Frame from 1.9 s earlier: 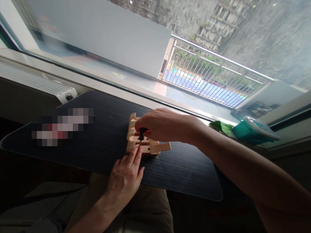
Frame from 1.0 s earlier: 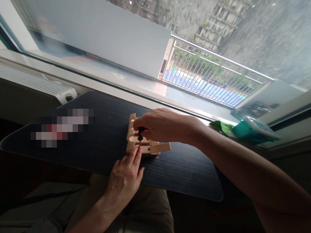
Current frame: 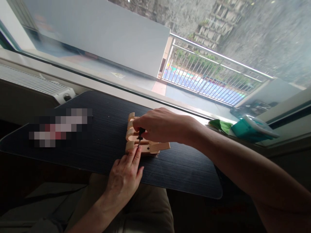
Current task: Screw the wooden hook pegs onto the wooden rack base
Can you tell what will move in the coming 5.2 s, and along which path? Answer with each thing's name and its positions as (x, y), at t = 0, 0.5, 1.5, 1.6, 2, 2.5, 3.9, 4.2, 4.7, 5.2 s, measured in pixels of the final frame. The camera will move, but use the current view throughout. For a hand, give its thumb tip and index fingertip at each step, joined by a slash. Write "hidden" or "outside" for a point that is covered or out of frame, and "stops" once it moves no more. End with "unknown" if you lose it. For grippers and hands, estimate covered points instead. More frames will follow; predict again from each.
small black and red screwdriver: (141, 133) (142, 133) (142, 139) (143, 137) (144, 136) (143, 138) (141, 137) (142, 135) hidden hidden
left hand: (139, 162)/(140, 146) (139, 163)/(140, 146) (140, 162)/(142, 147) (140, 162)/(141, 147) (139, 162)/(141, 147) (139, 163)/(141, 147) (131, 164)/(140, 148) (134, 161)/(142, 148) (136, 160)/(141, 148) (137, 161)/(144, 150)
right hand: (145, 134)/(141, 134) (144, 134)/(141, 134) (145, 139)/(142, 142) (145, 138)/(143, 140) (147, 136)/(145, 137) (145, 139)/(145, 140) (140, 135)/(142, 135) (141, 135)/(142, 136) (146, 131)/(145, 135) (147, 135)/(147, 137)

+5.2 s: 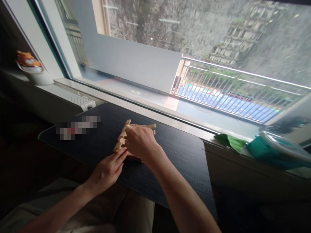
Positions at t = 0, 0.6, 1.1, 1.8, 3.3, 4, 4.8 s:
small black and red screwdriver: hidden (128, 140) (125, 137) (123, 135) hidden (133, 142) (134, 155)
left hand: (121, 162)/(129, 153) (119, 160)/(128, 150) (119, 160)/(127, 148) (119, 161)/(127, 149) (112, 163)/(119, 156) (122, 151)/(121, 143) (122, 151)/(122, 144)
right hand: (127, 137)/(128, 139) (131, 140)/(129, 142) (127, 138)/(125, 138) (124, 137)/(122, 138) (116, 134)/(118, 137) (131, 143)/(131, 147) (135, 157)/(134, 152)

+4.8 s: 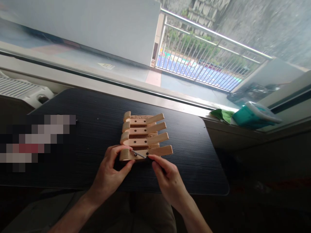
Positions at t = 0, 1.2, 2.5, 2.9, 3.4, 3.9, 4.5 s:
small black and red screwdriver: (152, 160) (156, 161) (134, 153) (136, 145) (131, 150) (132, 153) (131, 155)
right hand: (155, 163)/(149, 156) (157, 165)/(151, 160) (140, 150)/(135, 155) (137, 144)/(136, 146) (128, 144)/(134, 143) (131, 145)/(137, 150) (134, 146)/(135, 149)

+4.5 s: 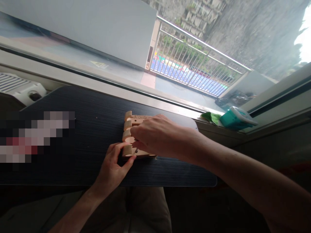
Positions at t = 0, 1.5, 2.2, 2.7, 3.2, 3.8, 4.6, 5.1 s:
small black and red screwdriver: (137, 148) (140, 144) (139, 143) (140, 142) stops
right hand: (140, 140)/(140, 144) (147, 142)/(145, 147) (141, 142)/(141, 145) (145, 142)/(144, 145) (145, 140)/(138, 143) (143, 139)/(141, 143) (145, 140)/(143, 146) (143, 142)/(141, 144)

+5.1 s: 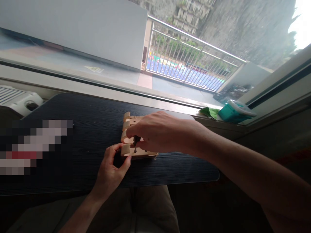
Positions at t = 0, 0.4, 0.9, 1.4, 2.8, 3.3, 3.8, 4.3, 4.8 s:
small black and red screwdriver: (137, 140) (138, 140) (138, 139) (137, 142) (140, 143) (139, 141) (138, 142) (137, 145) (137, 146)

